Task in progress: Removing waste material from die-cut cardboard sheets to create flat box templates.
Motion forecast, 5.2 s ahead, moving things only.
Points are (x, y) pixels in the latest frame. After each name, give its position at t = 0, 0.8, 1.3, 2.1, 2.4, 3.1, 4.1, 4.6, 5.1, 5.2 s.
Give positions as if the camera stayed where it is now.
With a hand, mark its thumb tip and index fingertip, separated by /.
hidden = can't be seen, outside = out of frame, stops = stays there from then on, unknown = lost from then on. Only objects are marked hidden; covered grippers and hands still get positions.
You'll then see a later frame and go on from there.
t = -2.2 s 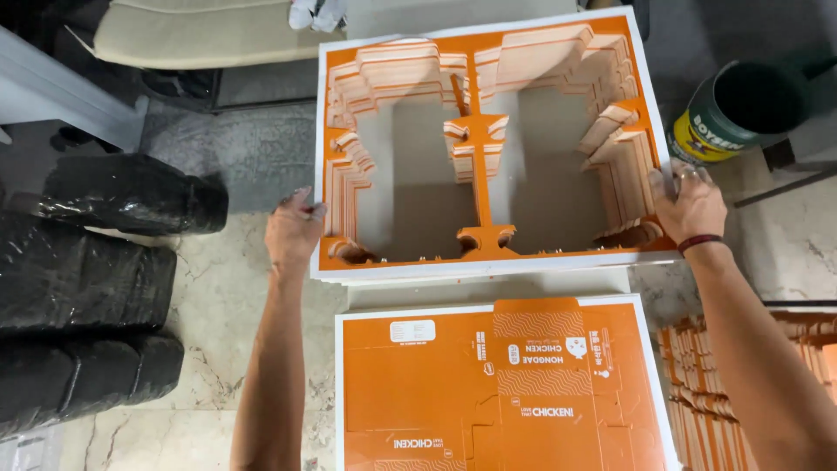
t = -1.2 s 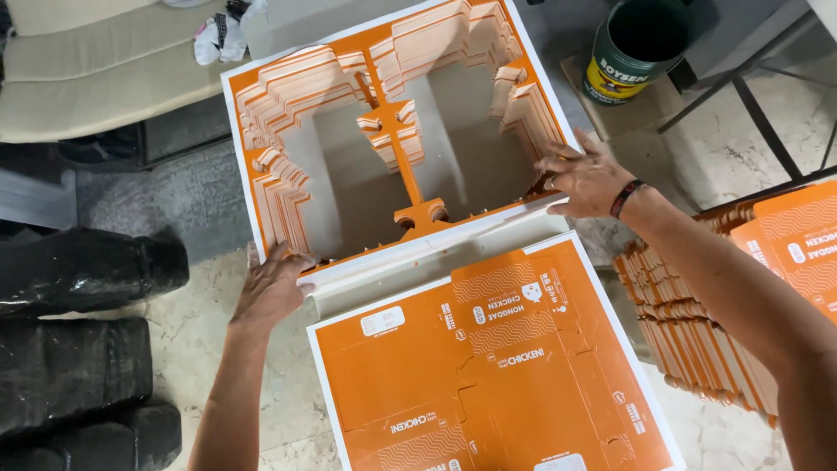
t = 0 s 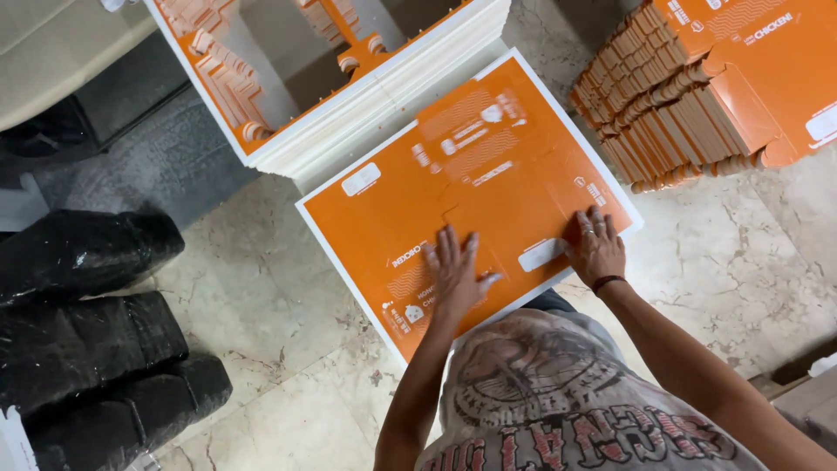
orange flat box template: (507, 181) (555, 179) (732, 62) (794, 31) (799, 28) (809, 58) stops
batch of orange die-cut sheets: (451, 216) (451, 216) (451, 216) (451, 216) (451, 216) (451, 216) (468, 200) (439, 210) (450, 207) (472, 185)
left hand: (496, 277)/(470, 233) (556, 289)/(552, 255) (516, 225)/(498, 208) (453, 296)/(413, 306) (447, 304)/(410, 308) (396, 343)/(384, 348) (397, 342)/(388, 338) (407, 332)/(406, 333) (402, 343)/(400, 338) (399, 344)/(398, 339)
right hand: (561, 243)/(580, 212) (611, 250)/(612, 249) (836, 102)/(833, 103) outside outside (621, 213)/(623, 211) (615, 220)/(639, 227) unknown

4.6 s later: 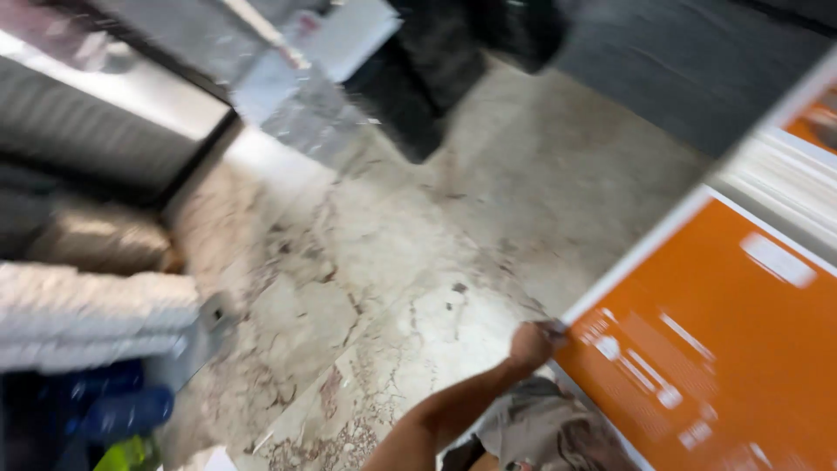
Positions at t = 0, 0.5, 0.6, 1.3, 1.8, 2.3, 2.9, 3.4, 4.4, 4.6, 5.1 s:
batch of orange die-cut sheets: (732, 353) (741, 367) (795, 397) (767, 381) (762, 387) (709, 374) (697, 381) (720, 393) stops
left hand: (564, 335)/(560, 333) (551, 332)/(552, 327) (545, 327)/(546, 323) (629, 392)/(648, 408) (622, 379)/(634, 385) (515, 340)/(525, 329) (517, 349)/(513, 309) outside outside outside outside

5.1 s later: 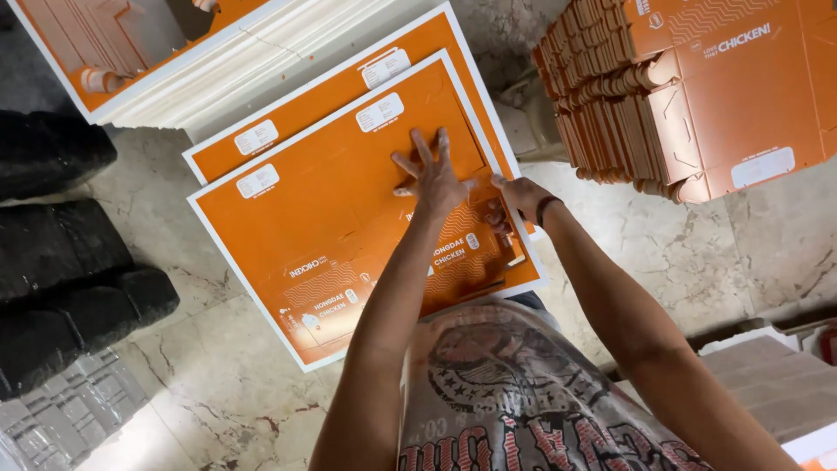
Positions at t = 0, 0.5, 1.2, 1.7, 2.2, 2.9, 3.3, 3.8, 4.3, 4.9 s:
left hand: (473, 183)/(441, 132) (476, 181)/(440, 126) (469, 185)/(440, 127) (399, 284)/(409, 242) (434, 269)/(450, 253) (415, 277)/(418, 220) (361, 328)/(357, 275) (363, 329)/(361, 279) (359, 312)/(343, 261) (362, 305)/(354, 245)
right hand: (492, 173)/(502, 199) (501, 166)/(496, 199) (502, 205)/(511, 219) (448, 282)/(450, 281) (436, 295)/(431, 290) (407, 310)/(401, 329) (378, 335)/(386, 336) (364, 331)/(376, 339) (398, 313)/(399, 305) (369, 320)/(383, 312)

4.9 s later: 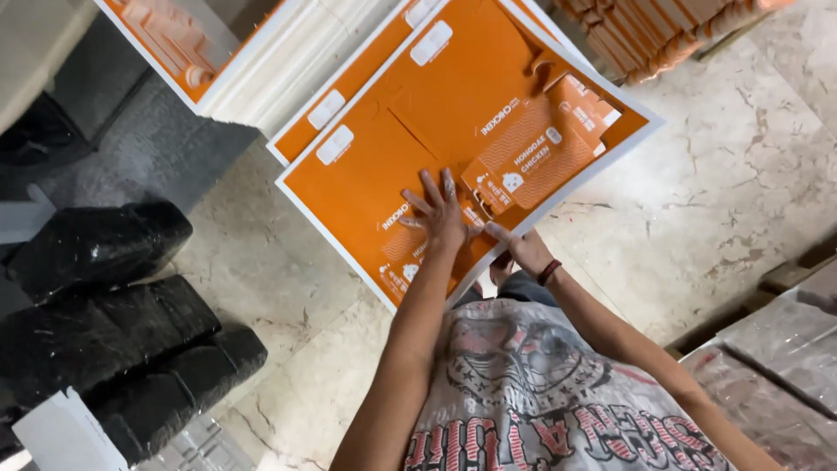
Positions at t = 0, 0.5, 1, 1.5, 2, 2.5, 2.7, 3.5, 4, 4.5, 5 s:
white-edged orange waste frame: hidden hidden hidden hidden hidden hidden hidden hidden (422, 168) (435, 151) (427, 154)
left hand: (466, 237)/(444, 173) (432, 287)/(405, 226) (429, 279)/(405, 222) (368, 280)/(359, 274) (365, 277)/(388, 278) (347, 267)/(373, 270) (349, 265)/(373, 268) (350, 257)/(371, 263) (327, 254)/(358, 253) (363, 266)/(344, 269) (359, 262)/(333, 254)
right hand: (484, 227)/(491, 231) (438, 294)/(452, 305) (408, 303)/(420, 314) (414, 309)/(438, 319) (387, 272)/(411, 273) (360, 261)/(393, 266) (351, 266)/(390, 264) (355, 267)/(378, 265) (367, 255)/(383, 266) (550, 127)/(561, 88) (570, 88)/(574, 75)

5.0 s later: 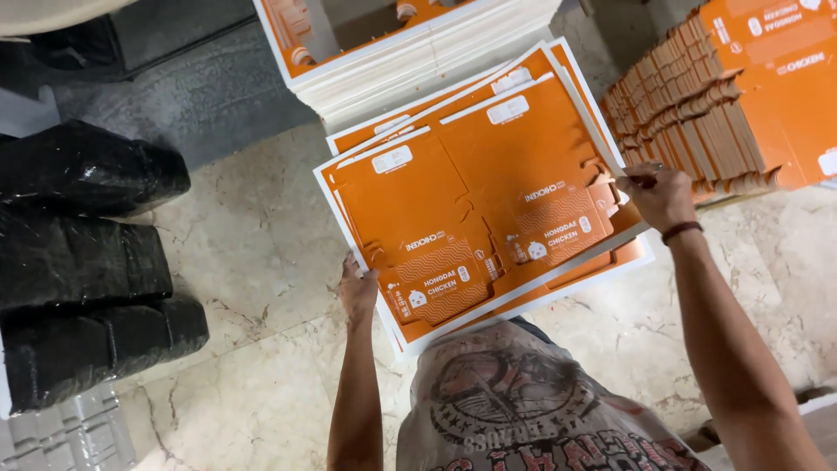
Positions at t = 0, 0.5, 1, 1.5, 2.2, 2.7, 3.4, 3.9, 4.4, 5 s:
white-edged orange waste frame: (477, 194) (506, 180) (459, 209) (484, 225) (494, 226) (496, 225) (413, 201) (392, 34) outside outside
left hand: (374, 268)/(350, 252) (426, 336)/(438, 338) (465, 316)/(454, 312) (467, 336)/(449, 327) (499, 339)/(490, 332) (494, 339)/(484, 333) (392, 387)/(362, 384) outside unknown
right hand: (618, 184)/(624, 175) (665, 276)/(649, 271) (572, 335)/(585, 341) (498, 131)/(504, 108) (432, 133)/(420, 123) (415, 135)/(399, 123) (510, 32)/(518, 23) (612, 53)/(623, 48) outside outside

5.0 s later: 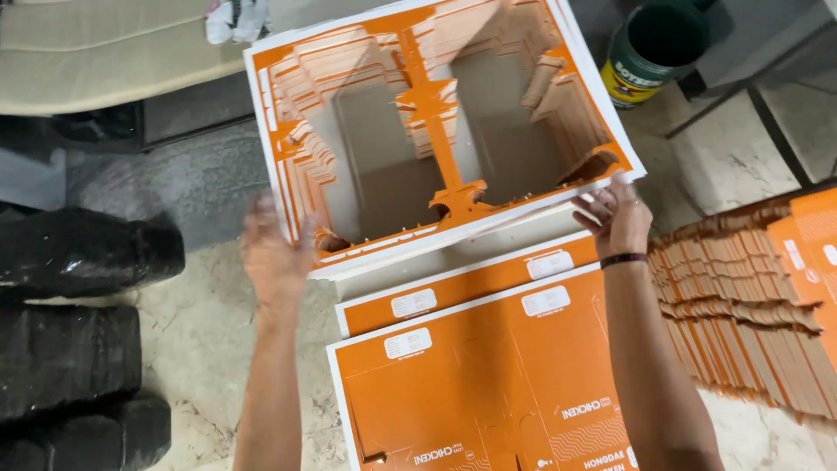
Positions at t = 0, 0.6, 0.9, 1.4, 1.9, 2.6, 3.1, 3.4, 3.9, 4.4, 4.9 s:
white-edged orange waste frame: (438, 111) (434, 111) (438, 104) (436, 93) (440, 105) (437, 114) (440, 117) (440, 117) hidden hidden hidden
left hand: (322, 218)/(277, 200) (266, 198)/(252, 188) (247, 173)/(232, 160) (240, 157)/(225, 146) (265, 174)/(250, 160) (289, 207)/(280, 195) (279, 206)/(263, 197) (323, 372)/(289, 353) outside (620, 436)/(615, 375) (521, 444)/(537, 409)
right hand: (619, 172)/(613, 190) (636, 133)/(645, 130) (662, 97)/(669, 88) (667, 87)/(675, 75) (654, 126)/(659, 119) (630, 160)/(633, 158) (657, 157)/(659, 166) (694, 339)/(704, 330) outside outside outside

